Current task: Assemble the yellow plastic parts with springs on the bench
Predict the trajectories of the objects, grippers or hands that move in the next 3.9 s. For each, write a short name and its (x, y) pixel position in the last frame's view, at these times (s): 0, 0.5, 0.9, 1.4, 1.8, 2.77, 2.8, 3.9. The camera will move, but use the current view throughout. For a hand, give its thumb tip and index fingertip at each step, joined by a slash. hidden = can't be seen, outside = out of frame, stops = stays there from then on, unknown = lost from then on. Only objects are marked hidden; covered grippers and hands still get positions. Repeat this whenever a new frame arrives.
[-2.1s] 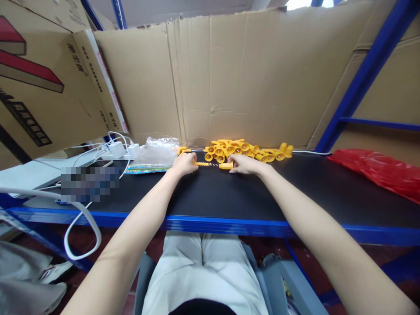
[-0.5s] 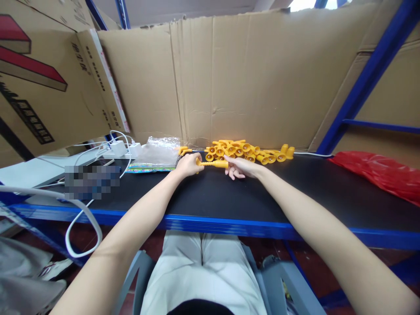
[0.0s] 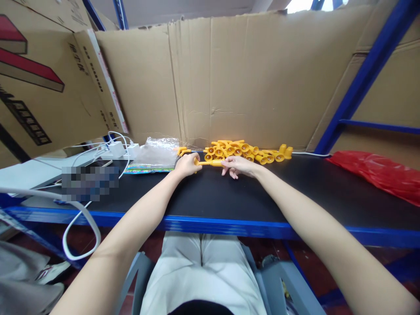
right hand: (220, 161)/(224, 166) (221, 163)/(225, 161) (224, 150)/(227, 169) (222, 161)/(227, 164) (221, 165)/(224, 161) (221, 154)/(227, 166) stops

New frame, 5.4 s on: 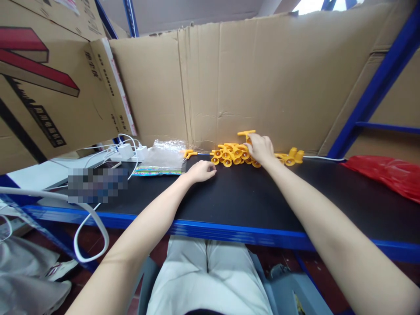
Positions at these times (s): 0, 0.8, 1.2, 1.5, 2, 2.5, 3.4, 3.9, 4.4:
yellow T-handle with metal spiral: (247, 134) (241, 144) stops
yellow plastic sleeve: (299, 157) (299, 157) (299, 157) (302, 158) (306, 159) (311, 151) (236, 167) (233, 173) (233, 173)
left hand: (215, 172)/(215, 174) (215, 173)/(215, 174) (216, 174)/(216, 175) (216, 174)/(216, 175) (216, 174)/(216, 175) (195, 165)/(191, 160) (195, 159)/(192, 156) unknown
right hand: (246, 144)/(247, 137) (280, 141)/(283, 138) (292, 148)/(293, 139) unknown

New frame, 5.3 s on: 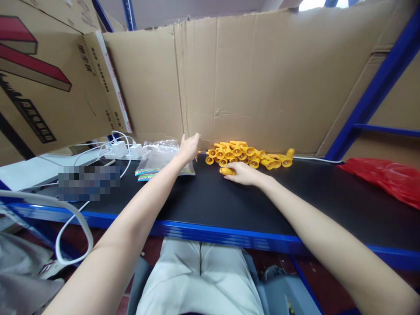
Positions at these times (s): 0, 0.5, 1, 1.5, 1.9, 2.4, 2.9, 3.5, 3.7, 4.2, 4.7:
yellow T-handle with metal spiral: (196, 156) (216, 171) (209, 172) (206, 171) (205, 170) (210, 167) stops
yellow plastic sleeve: (227, 171) (239, 169) (236, 170) (232, 170) (233, 168) (225, 167) stops
left hand: (195, 145)/(200, 141) (218, 171)/(218, 169) (208, 167)/(204, 161) (201, 173)/(201, 171) (201, 172)/(201, 171) (206, 170)/(207, 165) (204, 172)/(205, 166) (208, 171)/(206, 164) (210, 172)/(206, 164) stops
right hand: (226, 177)/(226, 174) (242, 173)/(240, 171) (241, 175)/(238, 166) (237, 175)/(237, 170) (238, 173)/(235, 167) (229, 170)/(228, 171) (226, 164)/(229, 174) (228, 170)/(230, 170) (227, 165)/(229, 173) (227, 169)/(229, 170) (228, 161)/(229, 174)

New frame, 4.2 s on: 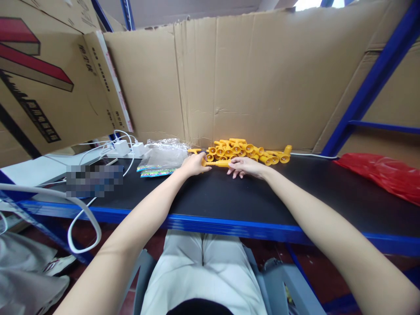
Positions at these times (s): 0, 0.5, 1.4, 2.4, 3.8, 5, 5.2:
yellow T-handle with metal spiral: (210, 164) (211, 163) (214, 156) (237, 134) (235, 137) stops
yellow plastic sleeve: (223, 164) (225, 163) (231, 155) (235, 145) hidden hidden hidden
yellow T-handle with metal spiral: (195, 151) (195, 151) (195, 151) (195, 151) (201, 158) (201, 167) (205, 168)
yellow plastic sleeve: (287, 151) (287, 151) (287, 151) (287, 151) hidden (288, 161) (269, 163)
left hand: (211, 168)/(206, 161) (212, 168)/(206, 161) (217, 165)/(212, 151) (189, 167)/(191, 165) (199, 161)/(203, 162) (192, 168)/(197, 164) (198, 170)/(200, 168)
right hand: (227, 165)/(229, 166) (229, 158)/(229, 170) (235, 150)/(232, 155) (231, 146)/(233, 142) (287, 147)/(291, 148) (289, 166)/(288, 164) unknown

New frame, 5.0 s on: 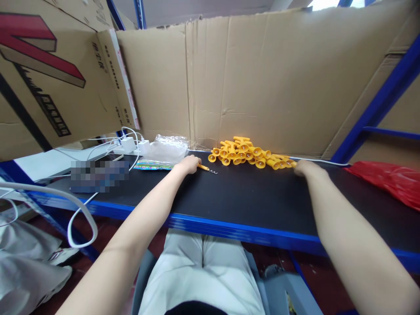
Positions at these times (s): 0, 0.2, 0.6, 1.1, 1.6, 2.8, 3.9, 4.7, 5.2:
yellow T-handle with metal spiral: (205, 168) (209, 169) (209, 167) (212, 166) (211, 165) (212, 164) (211, 164) (211, 165) (216, 163)
yellow plastic sleeve: (295, 166) (275, 167) (230, 167) (229, 166) (227, 165) (227, 165) (226, 166) (225, 165) (232, 166)
left hand: (195, 168)/(201, 165) (201, 170)/(204, 168) (203, 171)/(204, 168) (206, 170)/(207, 167) (207, 168)/(207, 165) (208, 168)/(208, 164) (207, 168)/(207, 165) (206, 168)/(206, 165) (213, 167)/(213, 162)

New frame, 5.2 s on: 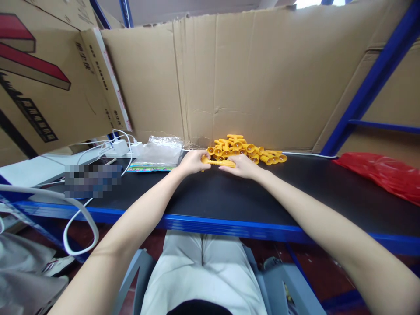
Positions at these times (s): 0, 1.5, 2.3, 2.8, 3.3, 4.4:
yellow T-handle with metal spiral: (211, 162) (212, 158) (237, 137) hidden hidden hidden
pile of yellow plastic assemblies: (238, 150) (238, 150) (238, 150) (229, 150) (231, 149) (251, 152)
left hand: (209, 166)/(208, 161) (213, 162)/(213, 151) (209, 161)/(211, 162) (205, 157)/(205, 159) (196, 154)/(193, 149) unknown
right hand: (220, 168)/(231, 170) (226, 156)/(227, 162) (224, 146)/(224, 142) (234, 146)/(234, 138) (249, 155)/(249, 143) (269, 142)/(273, 142)

